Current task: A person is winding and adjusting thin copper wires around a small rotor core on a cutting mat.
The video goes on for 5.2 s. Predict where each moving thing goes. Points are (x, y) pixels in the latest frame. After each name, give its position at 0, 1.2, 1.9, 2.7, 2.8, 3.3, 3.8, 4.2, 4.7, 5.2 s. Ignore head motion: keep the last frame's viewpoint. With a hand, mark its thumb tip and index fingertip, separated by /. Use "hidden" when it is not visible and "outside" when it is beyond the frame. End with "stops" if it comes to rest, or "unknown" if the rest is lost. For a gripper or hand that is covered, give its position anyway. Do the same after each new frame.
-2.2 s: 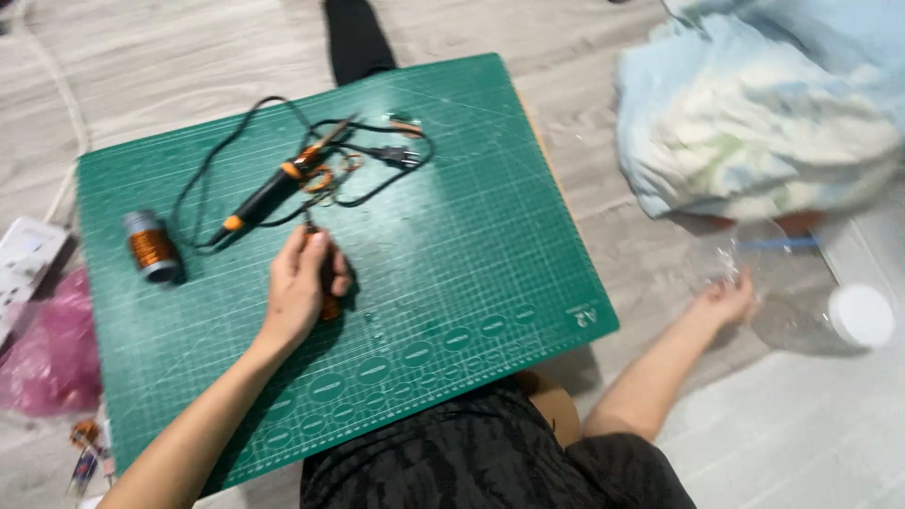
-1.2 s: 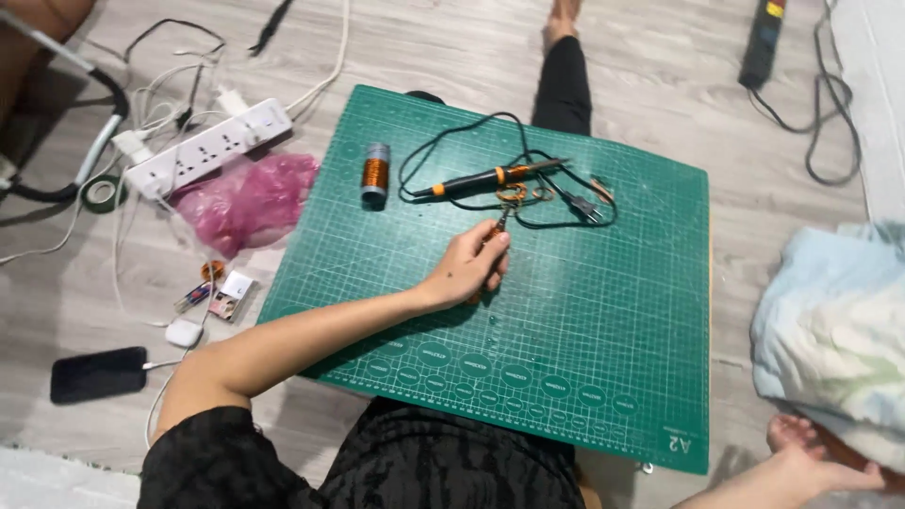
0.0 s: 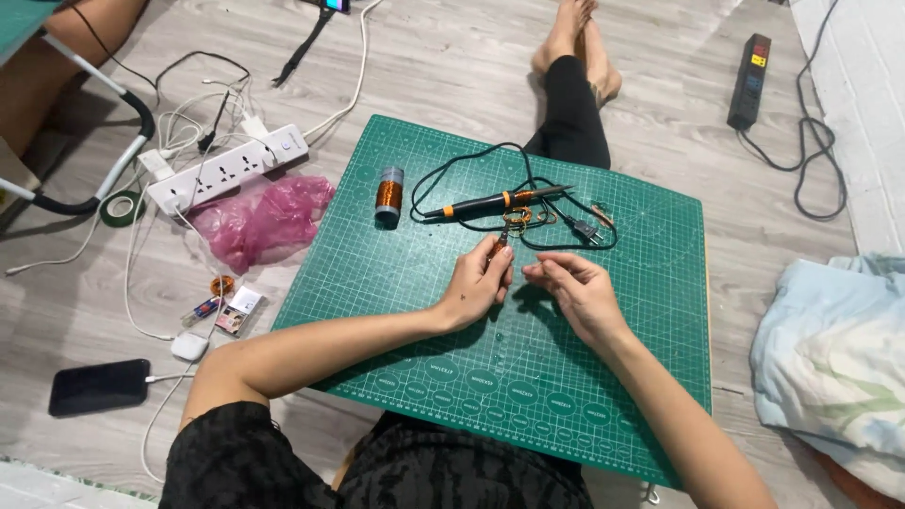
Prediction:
dark rotor core with copper windings: (496, 271) (515, 295) (500, 294) (501, 289) (501, 285) (501, 276) stops
left hand: (506, 247)/(512, 265) (530, 302)/(533, 279) (517, 254)/(526, 264) (505, 244)/(518, 257) (501, 240)/(515, 254) (494, 235)/(507, 246) (493, 234)/(508, 244) (496, 236)/(511, 244) (491, 232)/(505, 240) (492, 231)/(505, 239)
right hand: (545, 261)/(538, 252) (545, 269)/(545, 263) (543, 268)/(545, 259) (548, 277)/(537, 289) (537, 281)/(527, 292) (509, 319)/(505, 321) (536, 288)/(552, 293) (535, 294)/(534, 299) (516, 331)/(519, 337) (527, 305)/(538, 303)

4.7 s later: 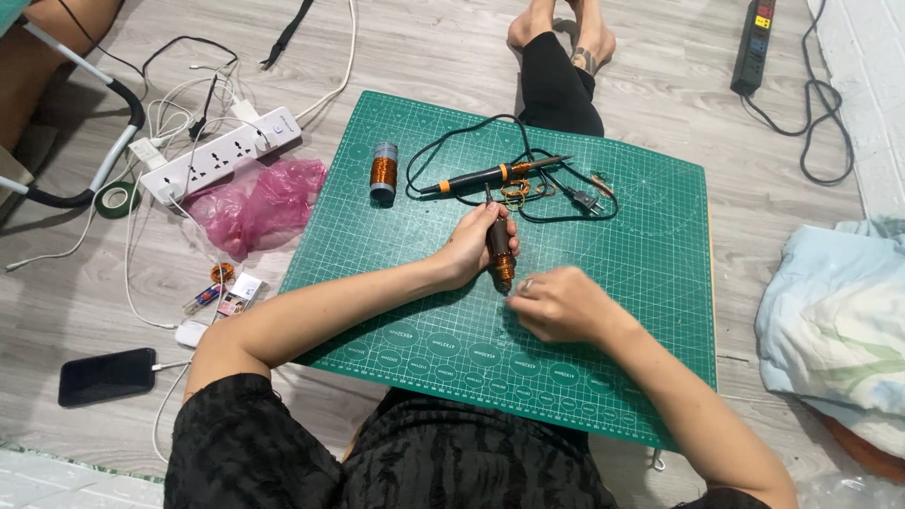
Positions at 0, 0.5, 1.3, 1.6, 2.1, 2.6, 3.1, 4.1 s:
right hand: (518, 299)/(521, 305) (528, 273)/(539, 271) (550, 237)/(553, 243) (532, 280)/(529, 277) (538, 302)/(510, 300) (577, 246)/(571, 246) (526, 282)/(520, 264) (547, 274)/(533, 273)

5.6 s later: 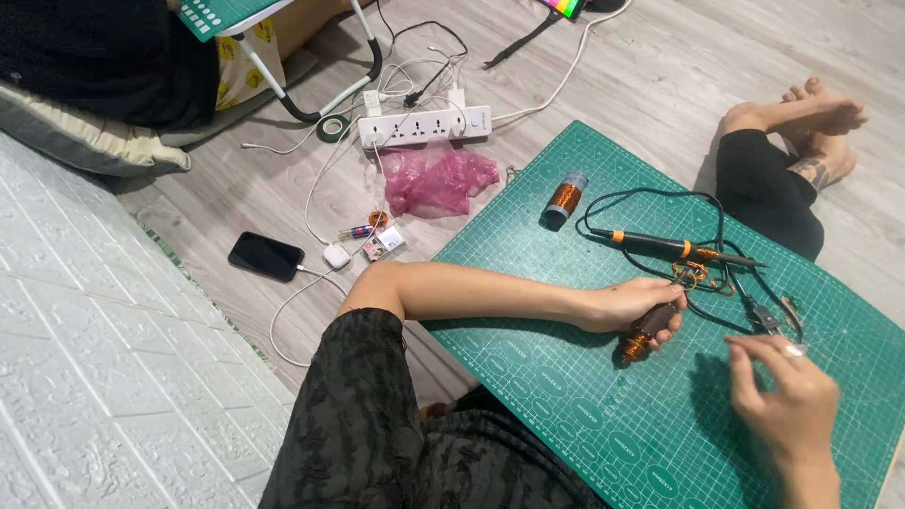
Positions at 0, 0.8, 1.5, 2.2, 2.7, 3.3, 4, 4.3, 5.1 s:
left hand: (679, 288)/(680, 310) (680, 290)/(683, 312) (660, 270)/(671, 288) (669, 279)/(677, 297) (665, 276)/(673, 293) (647, 266)/(658, 281) (653, 272)/(663, 287) stops
right hand: (739, 348)/(733, 342) (677, 359)/(671, 344) (654, 373)/(650, 371) (734, 341)/(731, 333) (694, 362)/(684, 353) (666, 388)/(666, 365) (631, 366)/(631, 352) (654, 362)/(636, 344) (642, 367)/(636, 365)

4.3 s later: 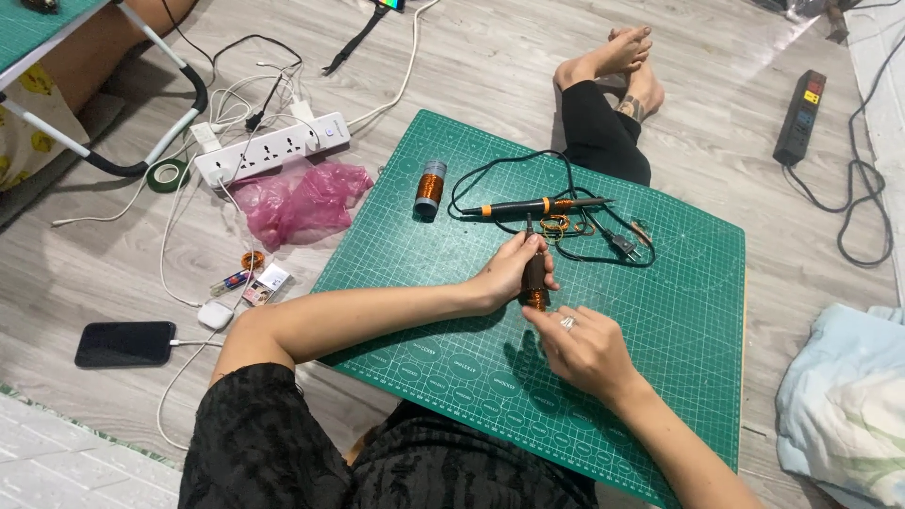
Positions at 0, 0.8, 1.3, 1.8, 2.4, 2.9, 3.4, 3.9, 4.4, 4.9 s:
left hand: (534, 233)/(545, 245) (534, 234)/(545, 244) (530, 231)/(544, 242) (532, 234)/(545, 243) (526, 229)/(542, 241) (541, 239)/(554, 252) (550, 244)/(558, 261) stops
right hand: (544, 319)/(525, 308) (538, 327)/(533, 326) (601, 289)/(595, 287) (613, 275)/(607, 268) (568, 335)/(563, 334) (641, 283)/(639, 285) (702, 264)/(697, 263) (721, 259)/(707, 250) (696, 270)/(674, 267) (587, 341)/(584, 348)

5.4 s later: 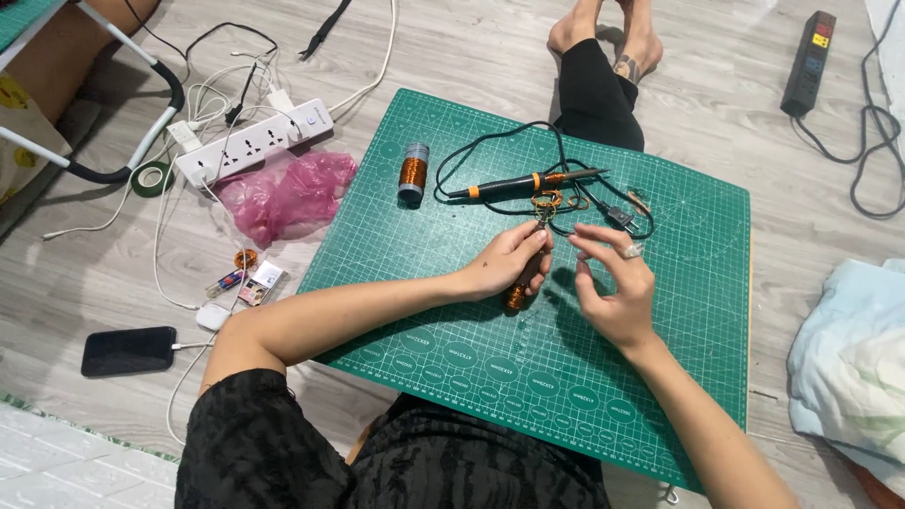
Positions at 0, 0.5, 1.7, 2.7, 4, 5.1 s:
dark rotor core with copper windings: (526, 273) (526, 273) (541, 257) (536, 245) (556, 298) (554, 291)
left hand: (539, 231)/(550, 246) (538, 232)/(549, 230) (555, 259)/(561, 246) (551, 244)/(553, 237) (568, 311)/(565, 293) (566, 306)/(574, 266)
right hand: (583, 256)/(569, 235) (562, 262)/(555, 256) (566, 266)/(561, 265) (568, 259)/(560, 255) (580, 286)/(576, 278) (582, 267)/(585, 268)

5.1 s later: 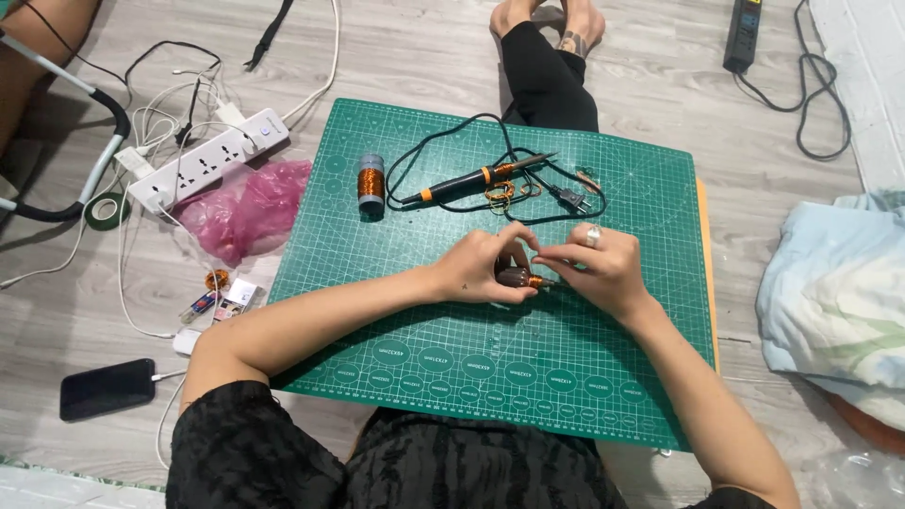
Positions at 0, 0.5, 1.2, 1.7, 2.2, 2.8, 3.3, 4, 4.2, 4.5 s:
dark rotor core with copper windings: (518, 279) (509, 256) (514, 288) (513, 274) (506, 245) (515, 280) (515, 274) (514, 282) (515, 268) (510, 244)
left hand: (531, 292)/(533, 250) (529, 263)/(525, 247) (527, 300)/(528, 284) (529, 294)/(530, 272) (525, 249)/(527, 233) (522, 302)/(538, 256) (527, 293)/(537, 270) (530, 298)/(540, 280) (531, 283)/(538, 264) (526, 251)/(526, 229)
right hand: (541, 250)/(543, 252) (537, 263)/(539, 265) (545, 256)/(541, 258) (543, 268)/(553, 275) (551, 254)/(542, 257) (550, 257)/(552, 256) (556, 250)/(553, 253) (565, 242)/(552, 230) (572, 241)/(562, 239) (555, 259)/(542, 260)

